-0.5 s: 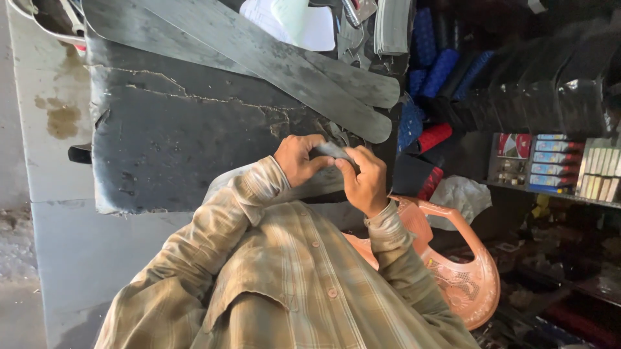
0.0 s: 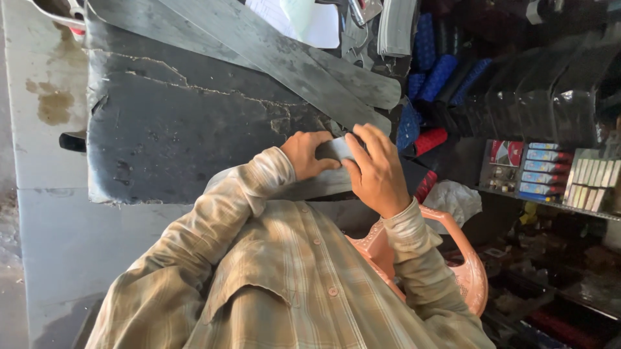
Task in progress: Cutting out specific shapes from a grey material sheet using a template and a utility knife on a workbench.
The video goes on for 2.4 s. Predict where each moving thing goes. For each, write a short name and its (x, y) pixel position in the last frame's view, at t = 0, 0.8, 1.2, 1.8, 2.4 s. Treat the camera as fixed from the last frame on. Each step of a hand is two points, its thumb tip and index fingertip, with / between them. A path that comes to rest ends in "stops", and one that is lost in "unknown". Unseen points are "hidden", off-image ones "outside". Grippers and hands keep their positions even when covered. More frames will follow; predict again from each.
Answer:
left hand: (337, 165)/(330, 145) (338, 171)/(329, 148) (338, 160)/(328, 151) (335, 150)/(332, 149) (336, 151)/(333, 151)
right hand: (345, 160)/(349, 135) (344, 156)/(347, 144) (348, 149)/(347, 143) (350, 148)/(346, 144) (359, 146)/(351, 142)

